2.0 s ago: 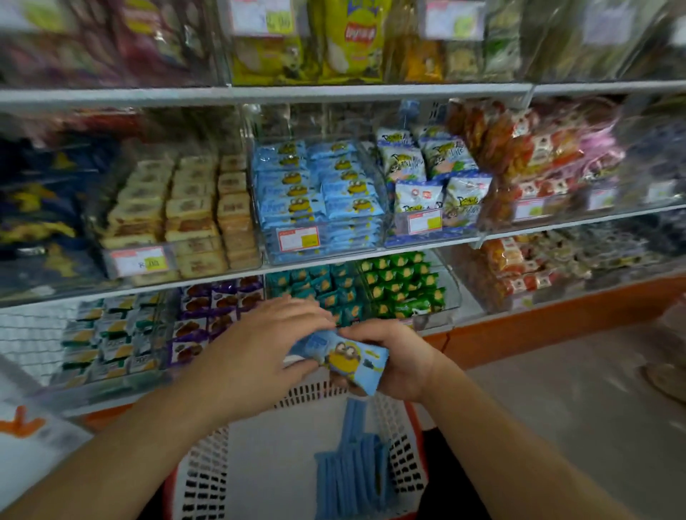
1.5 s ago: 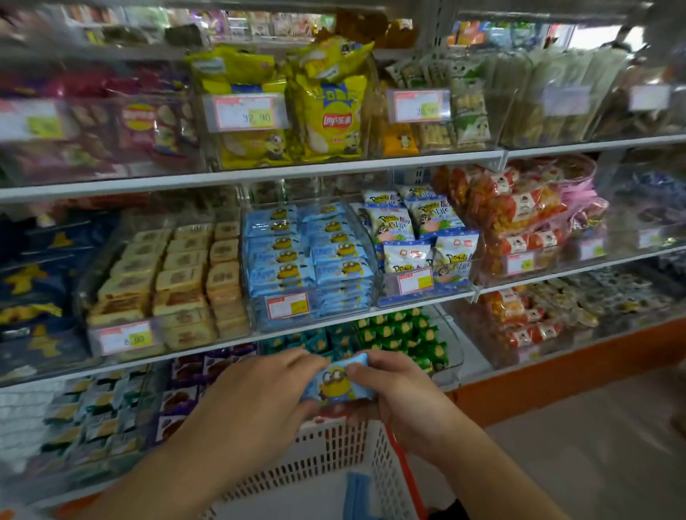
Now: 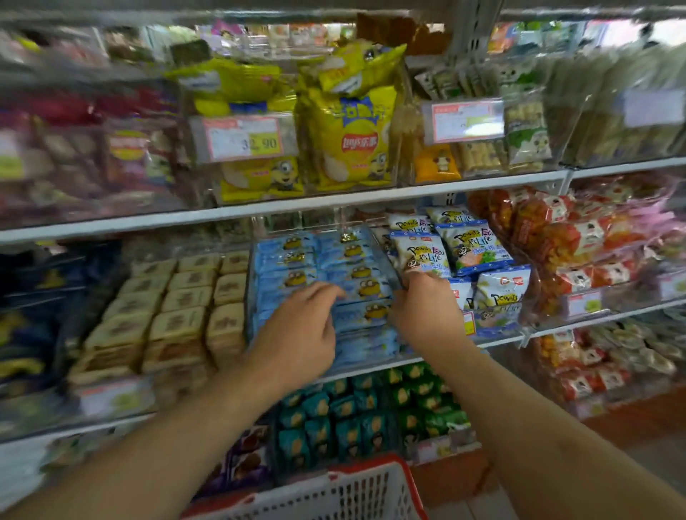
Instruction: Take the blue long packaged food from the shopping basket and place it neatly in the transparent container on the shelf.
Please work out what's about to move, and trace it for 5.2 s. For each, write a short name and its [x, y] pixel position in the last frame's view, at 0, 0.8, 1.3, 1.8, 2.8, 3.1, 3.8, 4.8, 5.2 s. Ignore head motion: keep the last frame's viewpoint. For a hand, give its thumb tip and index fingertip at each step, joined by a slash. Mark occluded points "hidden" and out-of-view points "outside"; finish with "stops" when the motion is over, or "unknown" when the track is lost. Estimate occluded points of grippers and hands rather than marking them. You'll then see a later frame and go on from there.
blue Minion snack packet: outside outside outside outside [345, 450] [309, 301] [288, 259] hidden hidden
right hand: [404, 297]/[407, 292] outside outside outside [349, 437]/[349, 430] [397, 303]/[402, 294] [407, 294]/[406, 299] outside outside

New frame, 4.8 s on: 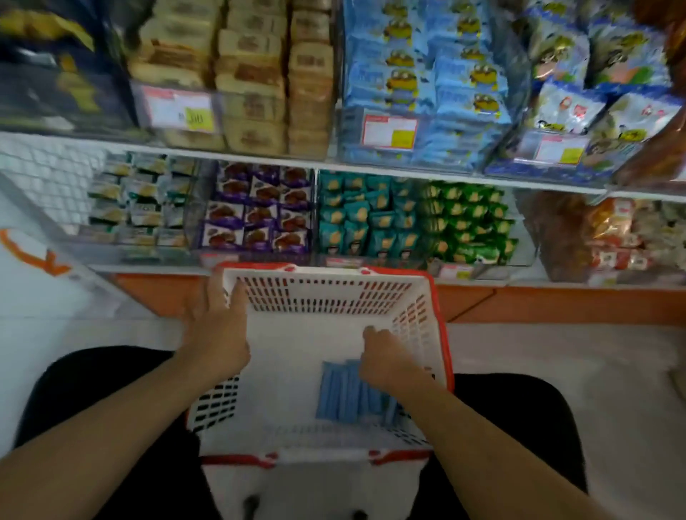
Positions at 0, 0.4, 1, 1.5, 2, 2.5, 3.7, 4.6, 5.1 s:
blue Minion snack packet: hidden [350, 362] [340, 336] [408, 278] [468, 243] outside hidden hidden hidden
blue Minion snack packet: hidden hidden [333, 388] [333, 388] hidden hidden hidden [324, 369] [307, 353]
left hand: [238, 339]/[235, 278] [221, 342]/[214, 279] [241, 351]/[213, 277] [335, 234]/[392, 191] [484, 252]/[514, 196] [479, 26]/outside [338, 230]/[358, 200] [217, 347]/[217, 312] [223, 348]/[223, 308]
right hand: [368, 358]/[370, 341] [343, 380]/[363, 355] [341, 338]/[339, 335] [417, 281]/[379, 274] [473, 211]/[441, 239] [533, 98]/[533, 107] [495, 181]/[509, 149] [312, 382]/[319, 382] [303, 350]/[304, 355]

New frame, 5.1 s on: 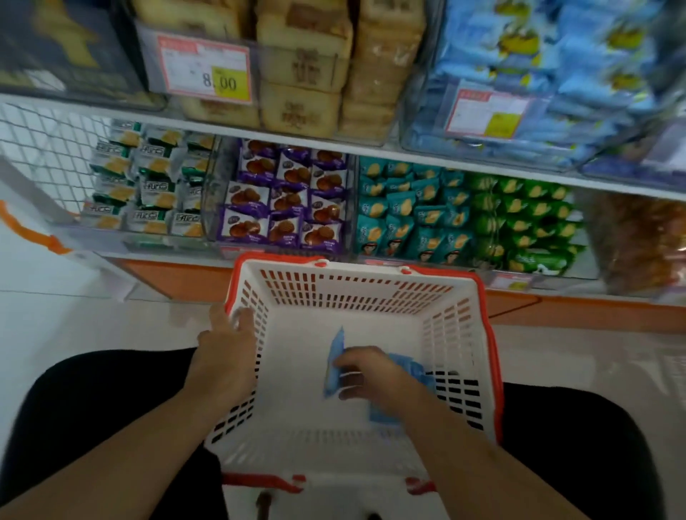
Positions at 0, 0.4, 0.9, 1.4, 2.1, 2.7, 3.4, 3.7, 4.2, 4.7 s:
blue Minion snack packet: [334, 363] [450, 319] [655, 318] outside outside hidden hidden hidden hidden hidden
blue Minion snack packet: hidden hidden hidden hidden hidden hidden [386, 370] [376, 370] [387, 365] [413, 338]
left hand: [245, 359]/[244, 312] [276, 342]/[281, 285] outside [604, 11]/outside [509, 1]/outside [372, 237]/[392, 195] [255, 347]/[233, 283] [261, 353]/[237, 281] [270, 359]/[237, 279] [304, 325]/[294, 296]
right hand: [332, 363]/[331, 366] [468, 313]/[409, 302] [588, 263]/[562, 277] outside [668, 99]/[681, 119] [563, 241]/[562, 227] [376, 384]/[393, 380] [359, 386]/[396, 359] [383, 374]/[395, 369] [411, 369]/[444, 354]

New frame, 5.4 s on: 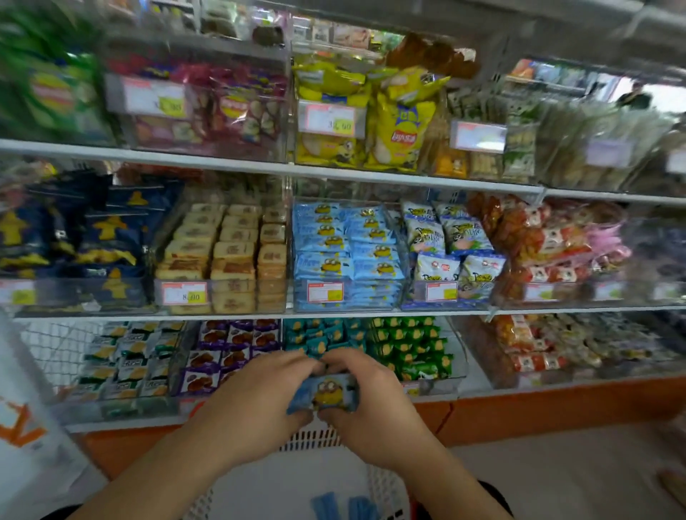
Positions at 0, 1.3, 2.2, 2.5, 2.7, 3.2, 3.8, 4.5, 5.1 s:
blue Minion snack packet: [323, 393] [367, 209] stops
blue Minion snack packet: [326, 508] [326, 508] [326, 508] [326, 508] [326, 508] [315, 508] [308, 405] [374, 311] [377, 264]
left hand: [320, 412]/[328, 377] [360, 214]/[364, 208] [254, 406]/[267, 385] [183, 495]/[174, 451] [188, 489]/[175, 453] [189, 504]/[175, 439] [223, 441]/[215, 386] [375, 317]/[380, 300] [381, 270]/[384, 258]
right hand: [317, 408]/[318, 362] [409, 272]/[408, 265] [368, 392]/[363, 374] [340, 495]/[341, 473] [322, 518]/[333, 499] outside/[323, 519] [321, 399]/[295, 412] [405, 290]/[381, 311] [417, 276]/[411, 279]

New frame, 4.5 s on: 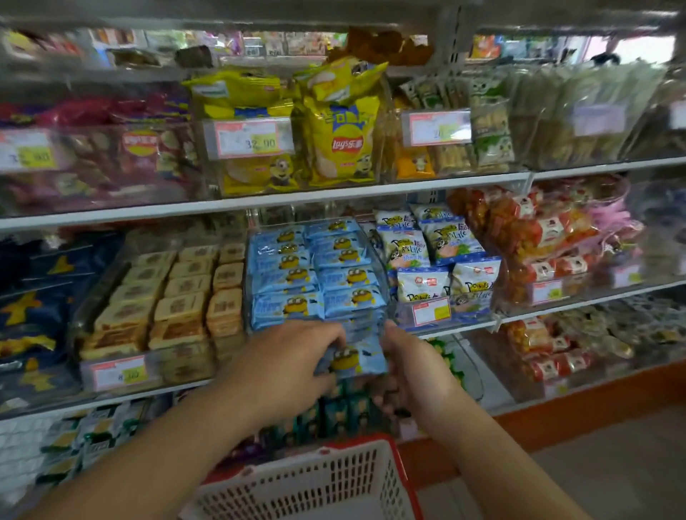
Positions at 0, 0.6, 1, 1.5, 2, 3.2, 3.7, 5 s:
blue Minion snack packet: [348, 359] [352, 291] [351, 299] stops
blue Minion snack packet: outside outside outside outside hidden [279, 513] [317, 362] [329, 257]
left hand: [344, 375]/[347, 351] [356, 300]/[358, 285] [350, 307]/[354, 276] outside/[171, 497] outside [293, 455]/[292, 447] [314, 362]/[312, 366] [322, 290]/[306, 266]
right hand: [381, 326]/[356, 358] [400, 299]/[393, 305] [401, 307]/[400, 307] outside outside [314, 452]/[281, 409] [325, 391]/[329, 360] [337, 280]/[338, 266]

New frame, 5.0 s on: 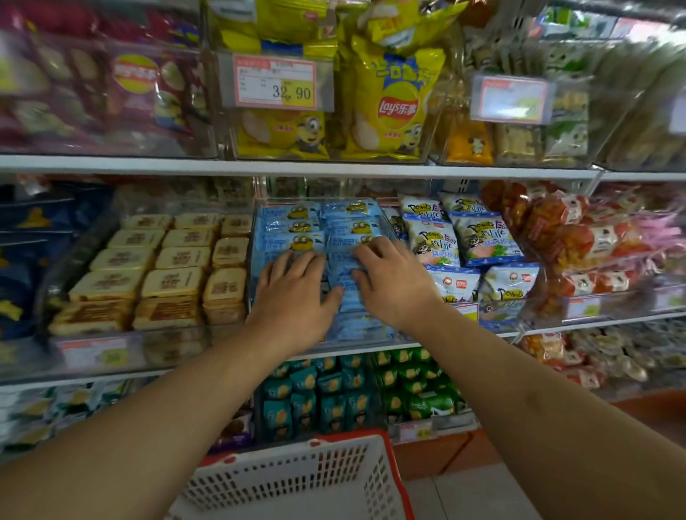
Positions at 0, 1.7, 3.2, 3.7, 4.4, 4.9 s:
blue Minion snack packet: hidden outside [321, 332] [342, 214] [348, 211] [348, 211]
left hand: [340, 281]/[322, 251] outside [307, 313]/[300, 299] [319, 276]/[302, 244] [325, 281]/[315, 246] [324, 278]/[316, 238]
right hand: [356, 270]/[358, 255] outside [355, 352]/[339, 316] [358, 236]/[353, 202] [335, 280]/[341, 248] [351, 250]/[354, 224]

